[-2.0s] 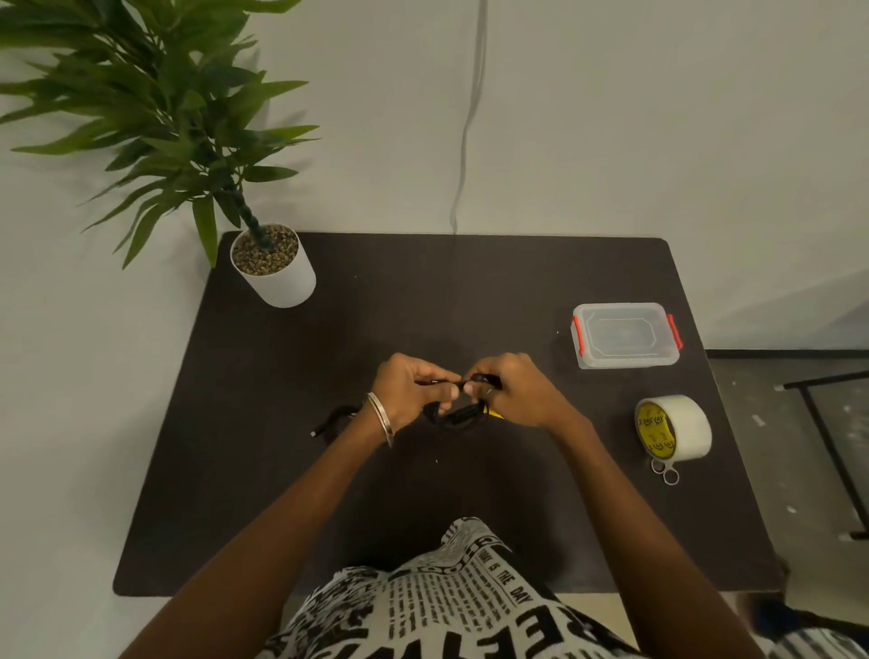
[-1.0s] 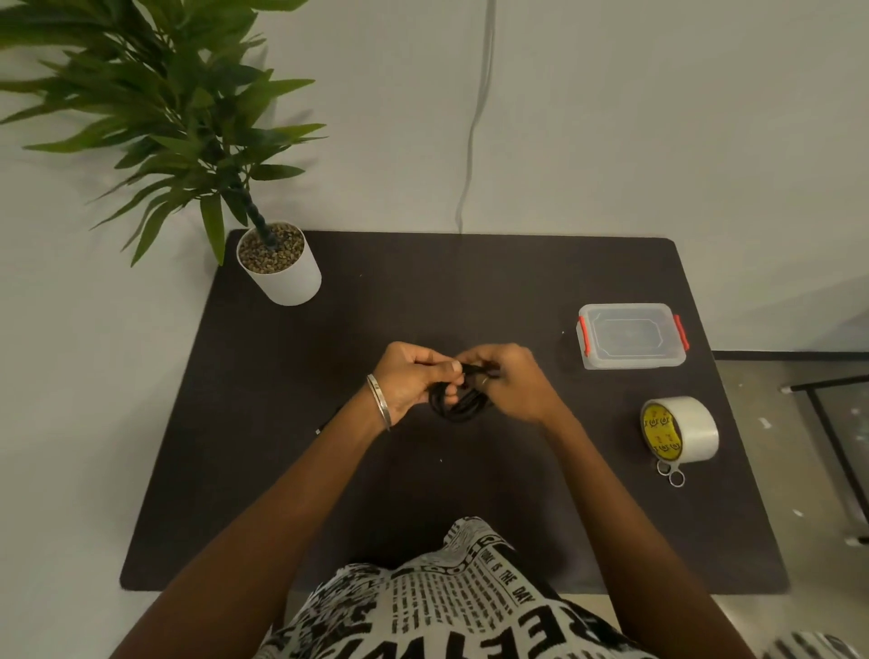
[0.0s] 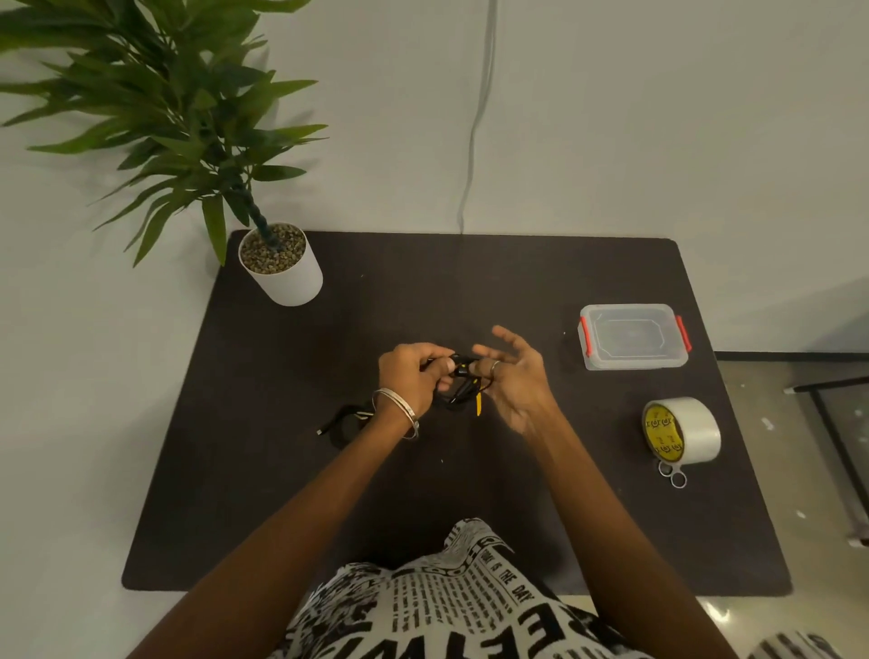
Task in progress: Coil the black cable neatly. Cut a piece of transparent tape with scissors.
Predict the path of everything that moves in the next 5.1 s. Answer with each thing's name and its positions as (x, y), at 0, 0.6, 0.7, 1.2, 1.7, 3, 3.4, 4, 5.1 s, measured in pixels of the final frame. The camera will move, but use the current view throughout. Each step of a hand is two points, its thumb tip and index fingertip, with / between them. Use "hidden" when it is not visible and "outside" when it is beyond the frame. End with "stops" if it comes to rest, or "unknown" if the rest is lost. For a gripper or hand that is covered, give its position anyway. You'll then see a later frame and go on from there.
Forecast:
black coiled cable with yellow tag: (460, 380) (451, 378) (452, 375) (458, 392) (457, 422) (441, 420) stops
left hand: (446, 359)/(448, 352) (440, 352)/(446, 346) (440, 351)/(446, 345) (449, 366)/(453, 378) (456, 412)/(460, 413) (425, 407)/(422, 394) (417, 414)/(418, 403) (423, 426)/(424, 400) (609, 440)/(613, 436)
right hand: (472, 373)/(489, 333) (469, 366)/(452, 357) (471, 362)/(451, 348) (456, 381)/(453, 367) (469, 409)/(470, 392) (461, 398)/(463, 392) (464, 397)/(462, 393) (457, 414)/(465, 390) (677, 416)/(691, 433)

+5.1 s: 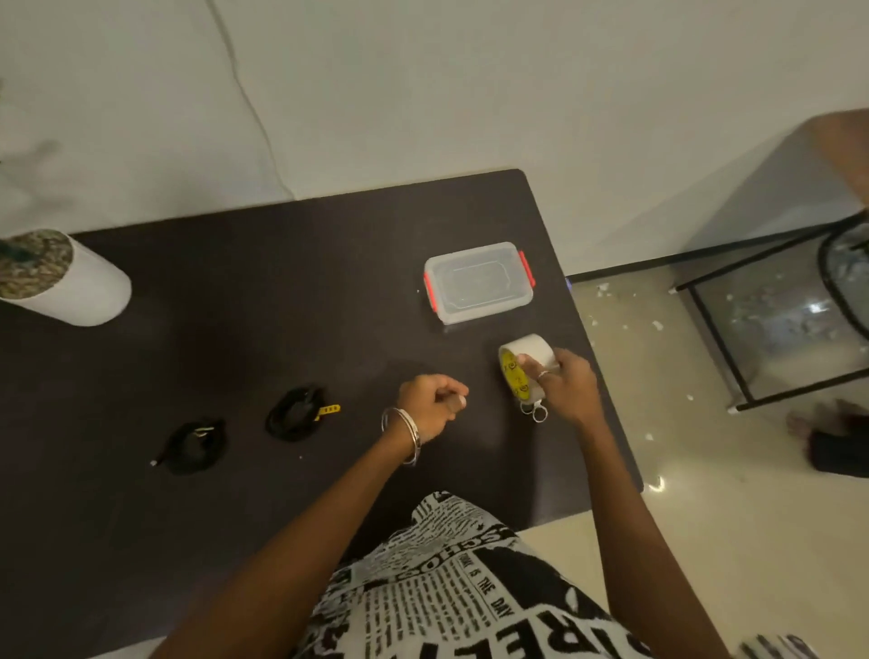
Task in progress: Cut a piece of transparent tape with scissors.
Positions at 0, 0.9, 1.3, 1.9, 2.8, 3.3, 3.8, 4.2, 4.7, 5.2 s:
roll of transparent tape: (527, 365) (540, 367) (550, 364) (503, 372) (466, 369) stops
small metal scissors: (534, 408) (534, 408) (534, 408) (534, 408) (534, 408) (542, 408) (537, 391) (540, 394) (514, 394) (516, 394)
left hand: (459, 397)/(464, 391) (538, 408)/(520, 394) (538, 398)/(523, 391) (477, 399)/(475, 396) (438, 382)/(435, 383) (433, 375)/(433, 375) stops
right hand: (519, 358)/(538, 370) (537, 344)/(533, 353) (558, 347)/(547, 350) (509, 364)/(499, 351) (512, 365)/(499, 381) (527, 415)/(533, 424) (517, 399)/(543, 406) (513, 403)/(537, 396) (517, 401)/(525, 398) (513, 416)/(532, 404)

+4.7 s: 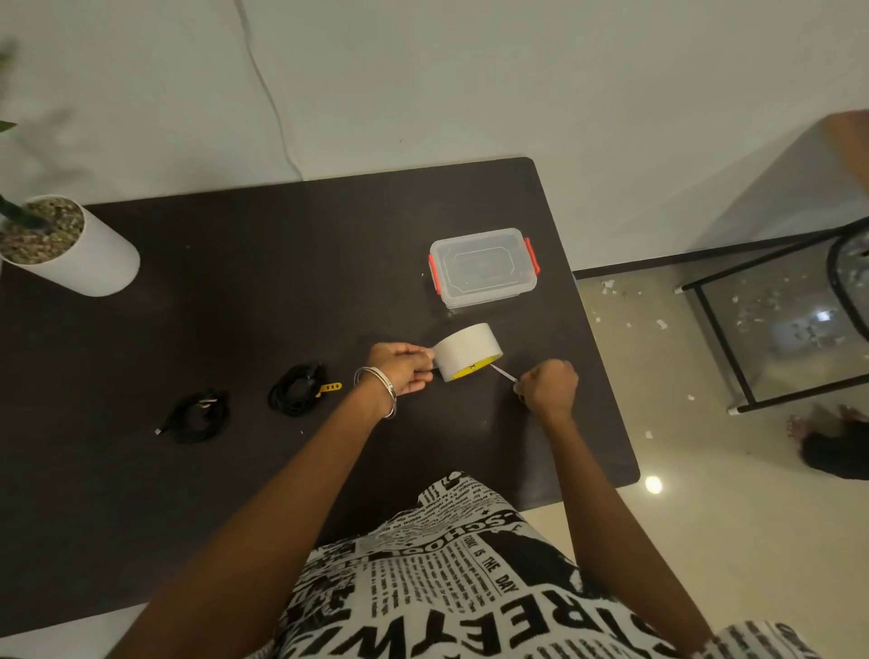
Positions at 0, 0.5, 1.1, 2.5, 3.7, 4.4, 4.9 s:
small metal scissors: (513, 379) (515, 379) (531, 325) (469, 331) (489, 335) (443, 371) (442, 365)
right hand: (516, 386)/(524, 384) (511, 400)/(531, 389) (516, 338)/(518, 320) (475, 348)/(474, 340) (469, 356)/(475, 354) (434, 374)/(440, 413) (434, 365)/(445, 399)

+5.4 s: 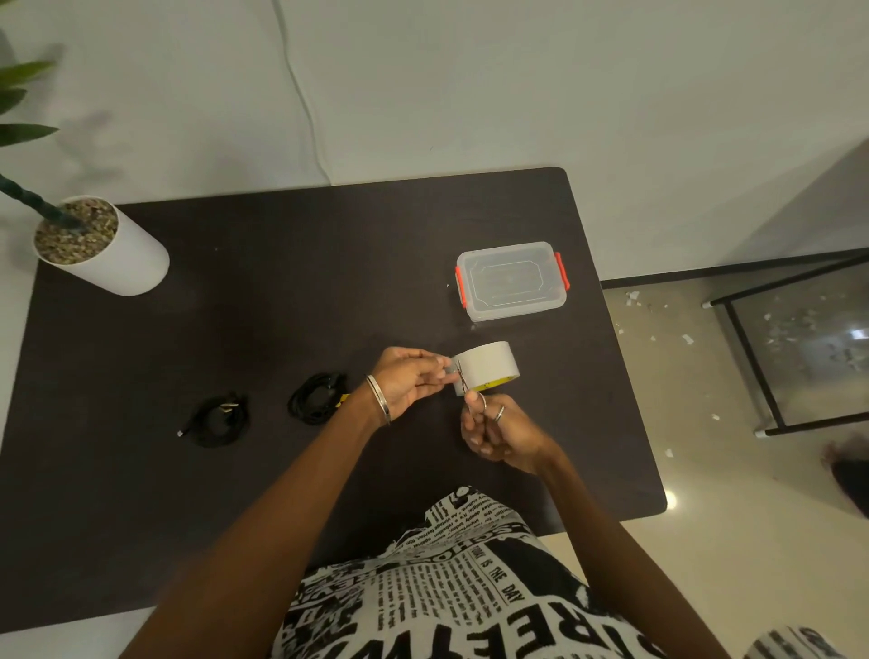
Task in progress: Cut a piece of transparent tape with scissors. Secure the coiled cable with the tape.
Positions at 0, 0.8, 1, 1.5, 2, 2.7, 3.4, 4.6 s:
small metal scissors: (468, 389) (467, 386) (467, 386) (473, 387) (501, 390) (533, 392) (532, 401) (532, 401)
small piece of transparent tape: hidden hidden hidden hidden (445, 360) (414, 346) (302, 366) (213, 366)
left hand: (443, 374)/(450, 367) (444, 369)/(455, 366) (444, 366)/(452, 366) (447, 369)/(454, 368) (450, 372)/(450, 355) (408, 343)/(414, 341) (287, 367)/(301, 358) (198, 397)/(205, 393)
right hand: (460, 393)/(471, 426) (462, 382)/(470, 421) (460, 388)/(474, 420) (465, 388)/(478, 428) (483, 383)/(496, 385) (546, 415)/(555, 405) (304, 370)/(306, 366) (209, 403)/(224, 367)

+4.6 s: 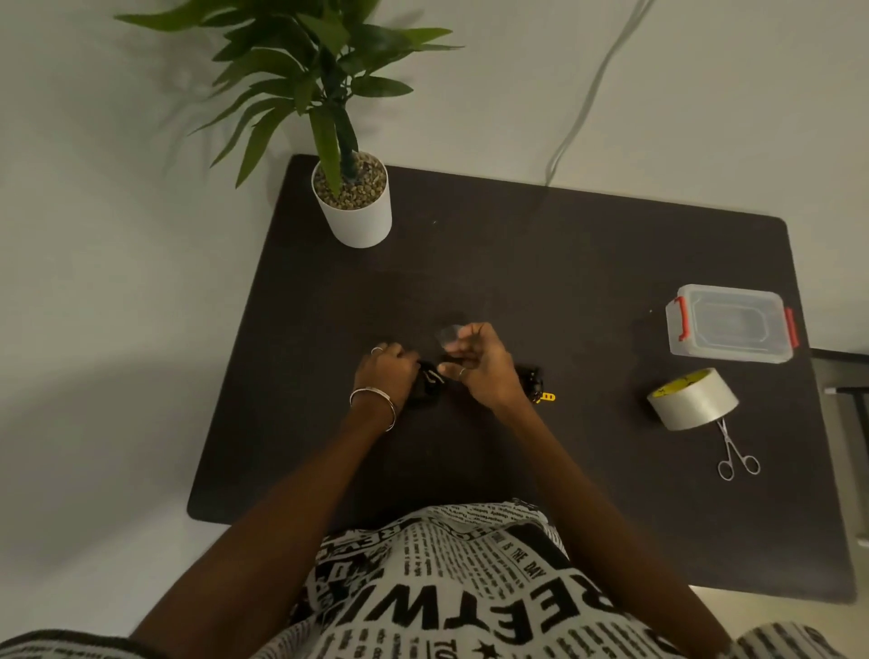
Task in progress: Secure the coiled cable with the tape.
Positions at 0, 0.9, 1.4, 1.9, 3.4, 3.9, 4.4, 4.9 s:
black coiled cable with pale tie: (421, 383) (455, 358) (460, 363) (465, 363) (476, 364) (479, 364) (487, 361) (489, 352)
small piece of transparent tape: (449, 336) (472, 325) (484, 331) (472, 340) (479, 340) (473, 341) (485, 340) (488, 334)
left hand: (415, 359)/(412, 357) (449, 350)/(455, 339) (451, 353)/(454, 346) (462, 348)/(461, 342) (471, 347)/(473, 346) (474, 346)/(472, 346) (488, 350)/(488, 331) (482, 344)/(472, 349)
right hand: (440, 370)/(458, 339) (461, 356)/(478, 324) (473, 359)/(490, 329) (478, 336)/(479, 334) (480, 352)/(498, 319) (481, 353)/(480, 335) (500, 347)/(493, 330) (499, 344)/(494, 329)

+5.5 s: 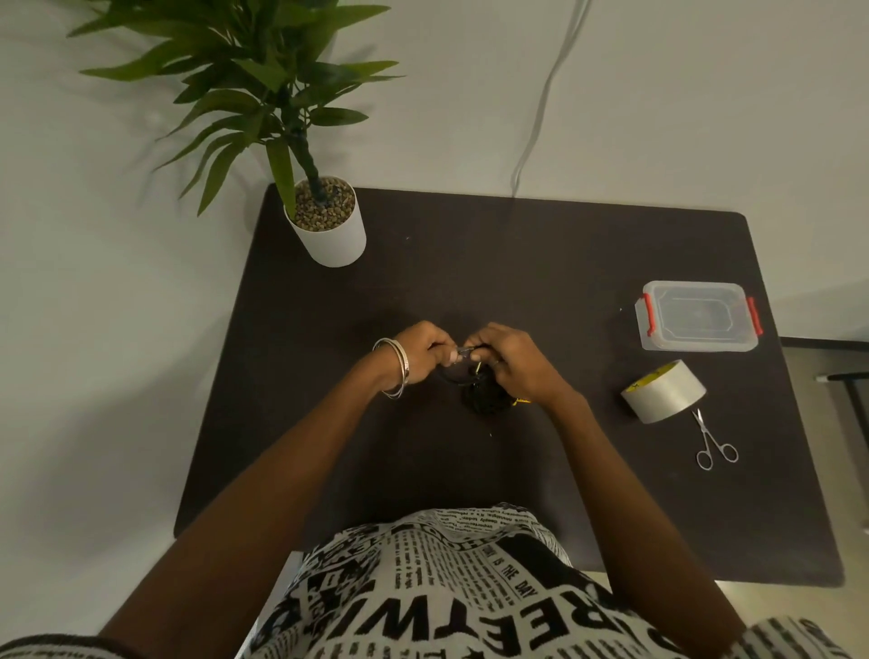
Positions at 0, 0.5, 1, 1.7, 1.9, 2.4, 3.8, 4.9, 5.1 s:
black coiled cable with pale tie: (462, 365) (459, 377) (459, 382) (461, 378) (460, 374) (461, 377) (471, 383) (409, 384) (404, 388)
small piece of transparent tape: (462, 353) (462, 362) (460, 365) (461, 363) (463, 359) (461, 357) (473, 370) (406, 368) (400, 374)
left hand: (455, 352)/(455, 363) (454, 363)/(452, 375) (457, 366)/(459, 376) (453, 363)/(455, 379) (456, 354)/(464, 369) (457, 354)/(459, 368) (469, 373)/(473, 354) (395, 379)/(396, 371) (391, 388)/(393, 378)
right hand: (481, 353)/(470, 352) (482, 367)/(463, 361) (480, 368)/(465, 366) (481, 378)/(458, 355) (466, 386)/(459, 352) (475, 361)/(467, 351) (481, 378)/(469, 370) (418, 363)/(420, 365) (412, 368)/(418, 368)

